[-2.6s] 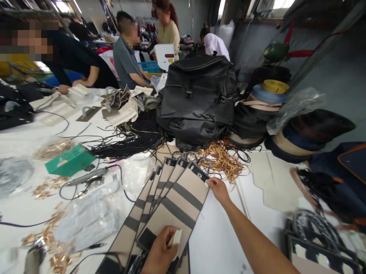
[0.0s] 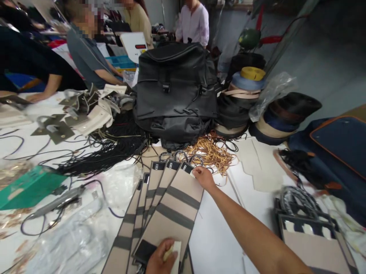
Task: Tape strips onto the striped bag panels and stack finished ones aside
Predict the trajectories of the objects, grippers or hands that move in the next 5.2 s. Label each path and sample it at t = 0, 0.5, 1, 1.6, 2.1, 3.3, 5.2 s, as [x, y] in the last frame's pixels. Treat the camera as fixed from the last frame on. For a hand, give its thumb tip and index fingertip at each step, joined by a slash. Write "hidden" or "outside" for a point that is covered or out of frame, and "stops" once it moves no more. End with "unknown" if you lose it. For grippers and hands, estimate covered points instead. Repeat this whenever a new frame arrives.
cream tape strip: [175, 255] outside outside [173, 273] [172, 267] outside outside
beige striped bag panel: [173, 215] [173, 215] [173, 215] [173, 215] [173, 215] [173, 215] [330, 271]
left hand: [176, 252]/[176, 247] [178, 253]/[177, 264] [181, 270]/[183, 263] [173, 250]/[174, 260] [171, 246]/[171, 256] [173, 268]/outside outside
right hand: [193, 172]/[193, 174] [193, 189]/[192, 185] [186, 262]/[183, 266] [189, 171]/[188, 173] [186, 167]/[189, 167] [183, 220]/[183, 224] outside/[347, 244]

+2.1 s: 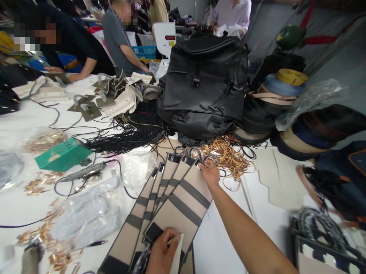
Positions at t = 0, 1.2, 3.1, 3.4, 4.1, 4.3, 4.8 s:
cream tape strip: [177, 253] outside outside outside outside outside hidden
beige striped bag panel: [181, 207] [181, 207] outside outside outside stops
left hand: [179, 234]/[177, 243] [181, 255]/[182, 263] outside outside outside outside outside
right hand: [200, 163]/[202, 164] [194, 213]/[193, 217] outside outside outside outside unknown

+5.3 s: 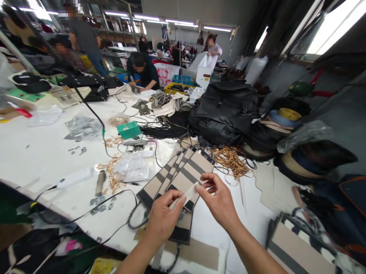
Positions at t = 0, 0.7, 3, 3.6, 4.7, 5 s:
cream tape strip: [186, 196] [196, 182] [170, 189] [188, 184] [192, 186] [194, 181]
left hand: [185, 197]/[184, 201] [193, 181]/[195, 181] [197, 188]/[198, 193] [191, 183]/[191, 184] [192, 187]/[192, 180] [192, 181]/[196, 182]
right hand: [198, 186]/[201, 178] [203, 181]/[203, 183] [205, 172]/[203, 177] [206, 154]/[205, 156] [197, 183]/[196, 185] [198, 180]/[197, 181]

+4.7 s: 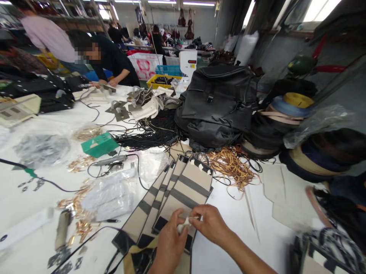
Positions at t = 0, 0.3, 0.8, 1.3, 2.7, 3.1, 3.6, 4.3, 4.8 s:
cream tape strip: [184, 225] [186, 217] [194, 217] [177, 207] stops
left hand: [185, 226]/[185, 212] [184, 219]/[189, 218] [190, 221]/[195, 219] [178, 206]/[182, 204] [177, 204]/[181, 204] [177, 204]/[181, 203] [178, 205]/[181, 204] stops
right hand: [191, 220]/[190, 223] [192, 213]/[192, 216] [197, 180]/[197, 186] [181, 155]/[182, 158] unknown

